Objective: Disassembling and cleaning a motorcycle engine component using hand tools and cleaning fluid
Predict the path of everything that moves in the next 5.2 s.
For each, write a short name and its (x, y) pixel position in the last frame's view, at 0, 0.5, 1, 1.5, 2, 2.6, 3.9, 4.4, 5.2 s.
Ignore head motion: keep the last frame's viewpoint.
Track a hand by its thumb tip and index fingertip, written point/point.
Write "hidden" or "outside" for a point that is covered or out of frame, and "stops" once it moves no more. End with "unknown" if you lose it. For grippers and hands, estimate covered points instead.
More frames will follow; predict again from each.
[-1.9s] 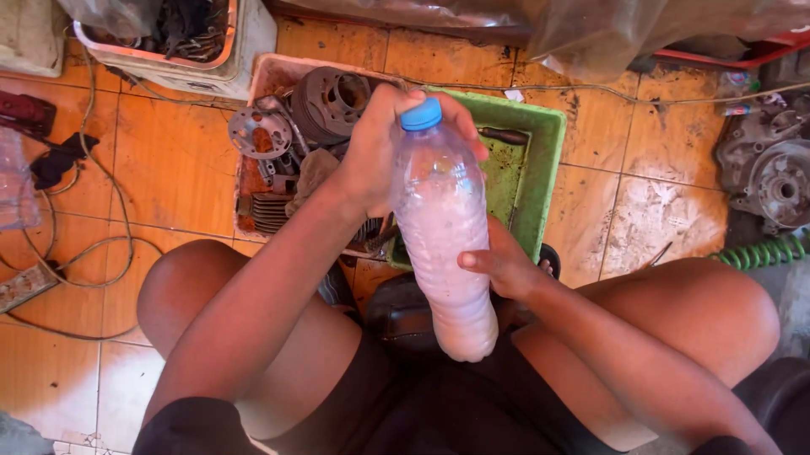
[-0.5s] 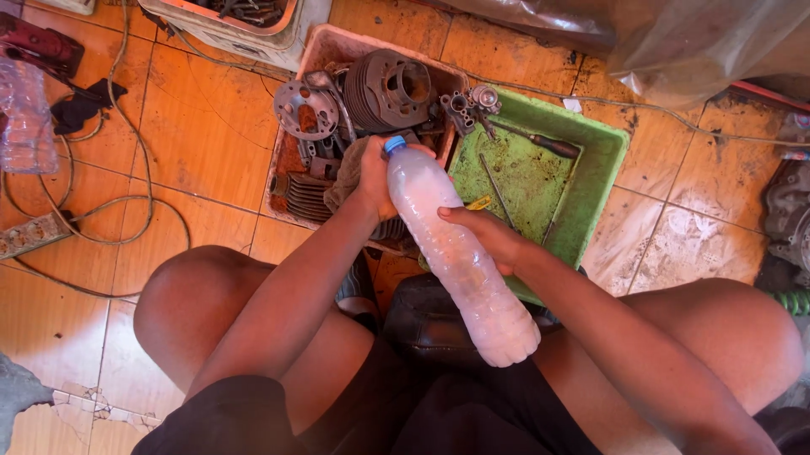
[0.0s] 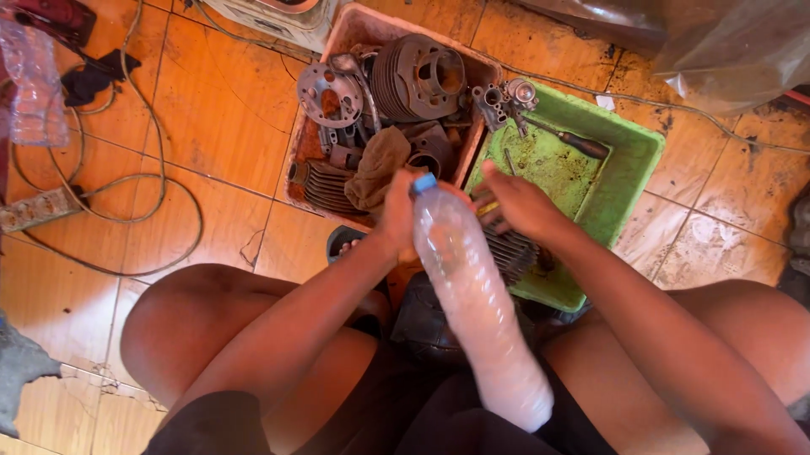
plastic bottle with blue cap: (476, 301) (464, 331) (470, 335) (473, 331) (467, 323) (460, 313) (448, 325) (450, 327) (454, 325)
brown rag: (377, 168) (375, 176) (647, 116) (753, 176) (689, 103) outside hidden hidden hidden
small metal carburetor: (505, 102) (505, 102) (505, 102) (505, 102) (505, 102) (505, 102) (487, 103) (495, 108) (570, 169)
left hand: (418, 174)/(465, 191) (428, 201)/(467, 221) (426, 209)/(465, 238) (429, 210)/(468, 238) (418, 202)/(464, 228) (420, 202)/(466, 226) (386, 209)/(427, 229) (391, 206)/(430, 227) (402, 198)/(445, 221)
right hand: (486, 160)/(475, 194) (388, 189)/(390, 174) (699, 56)/(702, 65) (801, 134)/(808, 130) (801, 56)/outside outside (473, 118)/(519, 76) (475, 116)/(515, 89) (563, 178)/(592, 162)

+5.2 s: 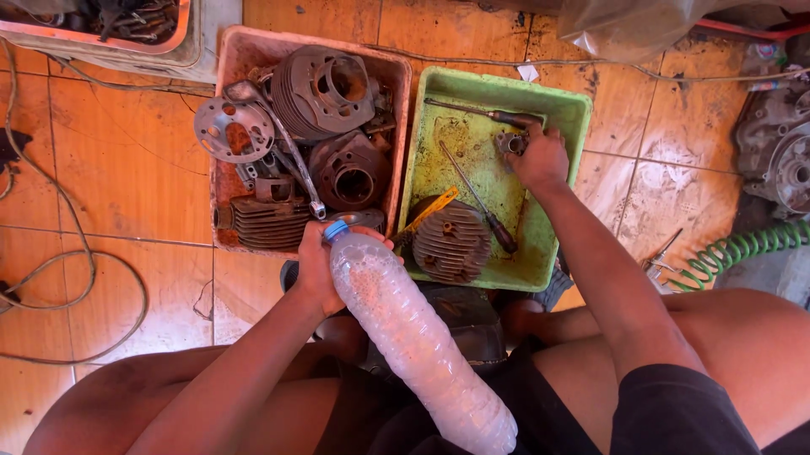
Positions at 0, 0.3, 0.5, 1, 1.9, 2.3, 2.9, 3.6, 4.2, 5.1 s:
plastic bottle with blue cap: (418, 341) (419, 337) (424, 336) (429, 317) (416, 246) (410, 285) (448, 317) (508, 299) (489, 256) (481, 234)
left hand: (333, 221)/(386, 234) (332, 221)/(384, 233) (340, 219)/(389, 229) (327, 211)/(357, 225) (340, 208)/(365, 212) (339, 259)/(354, 259) (330, 264)/(331, 259) (307, 224)/(316, 219) (314, 224)/(321, 219) (351, 204)/(351, 183)
right hand: (507, 155)/(531, 132) (502, 161)/(524, 131) (495, 148)/(512, 108) (385, 333)/(399, 243) (377, 238)/(400, 168) (357, 286)/(353, 220) (382, 314)/(370, 258) (445, 287)/(442, 227) (441, 273)/(459, 182) (462, 267)/(465, 182)

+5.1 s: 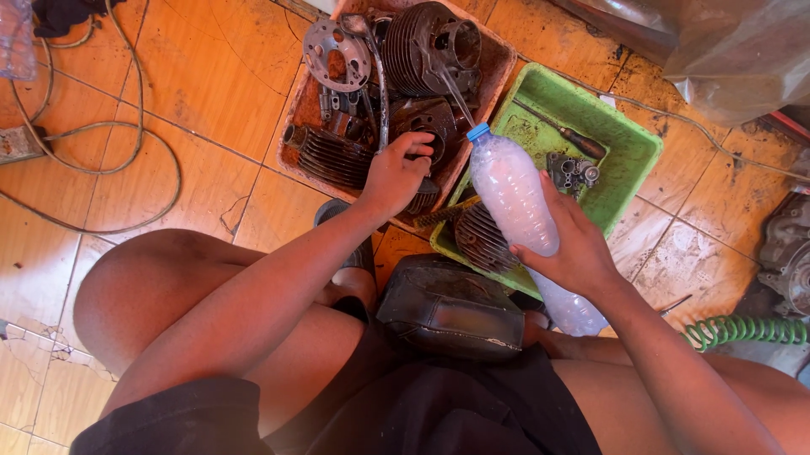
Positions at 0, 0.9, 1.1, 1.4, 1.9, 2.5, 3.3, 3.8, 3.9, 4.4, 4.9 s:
plastic bottle with blue cap: (532, 227) (522, 218) (518, 216) (530, 212) (482, 155) (254, 162) (235, 182) (195, 182) stops
air blow gun with green coiled hose: (672, 306) (672, 306) (672, 306) (672, 306) (672, 306) (672, 306) (672, 306) (672, 306) (672, 306) (672, 306) (649, 318)
left hand: (425, 158)/(432, 139) (440, 164)/(447, 147) (461, 162)/(463, 125) (486, 165)/(485, 121) (541, 217)/(484, 94) (264, 208)/(187, 204) (221, 215)/(174, 218) (482, 217)/(491, 185) (566, 244)/(577, 217) (656, 326)/(675, 314) (680, 307)/(692, 302)
right hand: (512, 249)/(543, 170) (516, 245)/(547, 172) (516, 247)/(541, 177) (527, 253)/(565, 181) (481, 262)/(562, 179) (469, 272)/(473, 185) (511, 273)/(528, 159) outside outside outside (634, 325)/(659, 320)

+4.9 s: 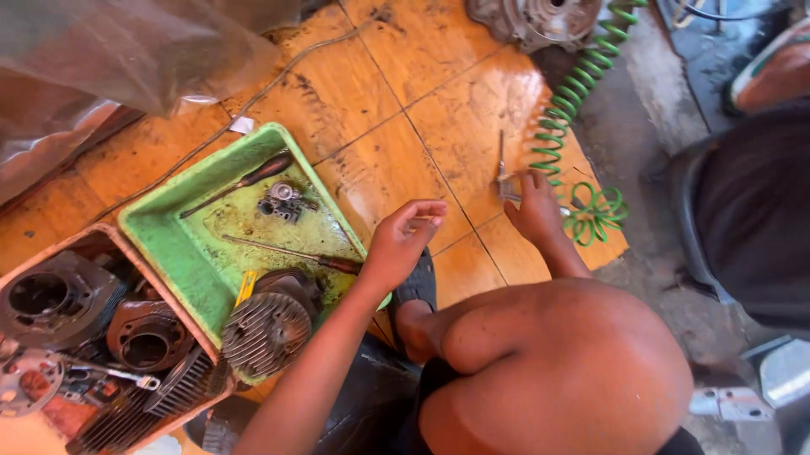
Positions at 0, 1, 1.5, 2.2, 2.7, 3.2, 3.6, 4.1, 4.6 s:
air blow gun with green coiled hose: (509, 185) outside (268, 435) (241, 435) (238, 423) (248, 417) (244, 414) (245, 428) (248, 398)
left hand: (437, 221)/(442, 203) (201, 327)/(214, 310) (210, 324)/(221, 314) (185, 337)/(198, 332) (189, 333)/(188, 325) (192, 329)/(189, 332) (168, 338)/(195, 358) (223, 324)/(214, 346) (207, 320)/(217, 314)
right hand: (506, 204)/(517, 176) outside/(280, 431) outside/(287, 409) outside/(268, 405) (239, 444)/(266, 396) (247, 438)/(268, 391) (247, 434)/(267, 390) (246, 452)/(264, 404) (240, 412)/(267, 390)

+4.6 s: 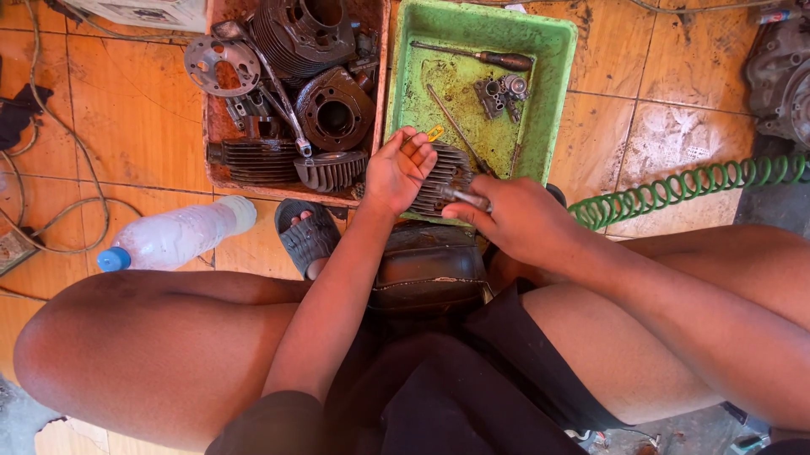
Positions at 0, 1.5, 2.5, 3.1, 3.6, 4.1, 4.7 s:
air blow gun with green coiled hose: (467, 198) (459, 193) (457, 197) (443, 214) (429, 200) (440, 212) (452, 226)
left hand: (401, 131)/(412, 132) (384, 121)/(398, 149) (383, 123)/(400, 145) (362, 123)/(379, 157) (366, 119)/(369, 101) (423, 112)/(446, 128) (436, 76)/(454, 84)
right hand: (453, 204)/(473, 206) (443, 203)/(471, 190) (443, 210)/(470, 195) (439, 238)/(453, 211) (441, 228)/(432, 176) (443, 200)/(439, 184) (505, 178)/(510, 180)

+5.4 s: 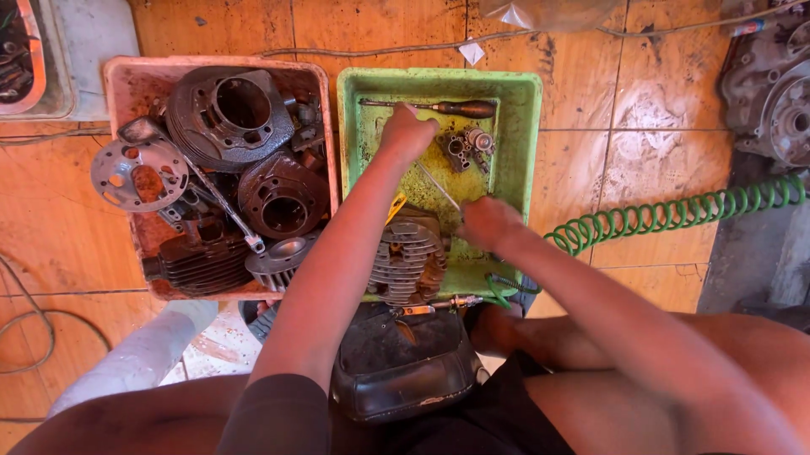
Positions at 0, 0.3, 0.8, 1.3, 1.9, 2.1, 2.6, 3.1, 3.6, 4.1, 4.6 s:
small metal carburetor: (467, 148) (465, 148) (468, 150) (463, 149) (464, 155) (466, 155) (417, 139) (393, 193) (322, 365) (323, 324) (326, 314)
long screwdriver with black and red handle: (447, 196) (530, 248) (608, 206) (614, 201) (629, 187) (637, 184) (630, 185) (650, 119) (641, 313) (663, 180) (563, 361)
left hand: (436, 123)/(415, 115) (458, 156)/(429, 145) (442, 162)/(443, 159) (443, 158)/(445, 153) (452, 148)/(441, 158) (448, 153)/(449, 162) (412, 148)/(406, 145) (373, 208)/(338, 226) (326, 383)/(313, 290) (254, 304)/(327, 262) (310, 294)/(318, 275)
right hand: (457, 232)/(474, 225) (576, 270)/(583, 261) (647, 252)/(675, 240) (652, 245)/(682, 240) (675, 244)/(707, 236) (687, 249)/(723, 242) (687, 254)/(718, 243) (680, 224)/(697, 185) outside/(730, 420) (773, 366)/(761, 342) outside/(710, 384)

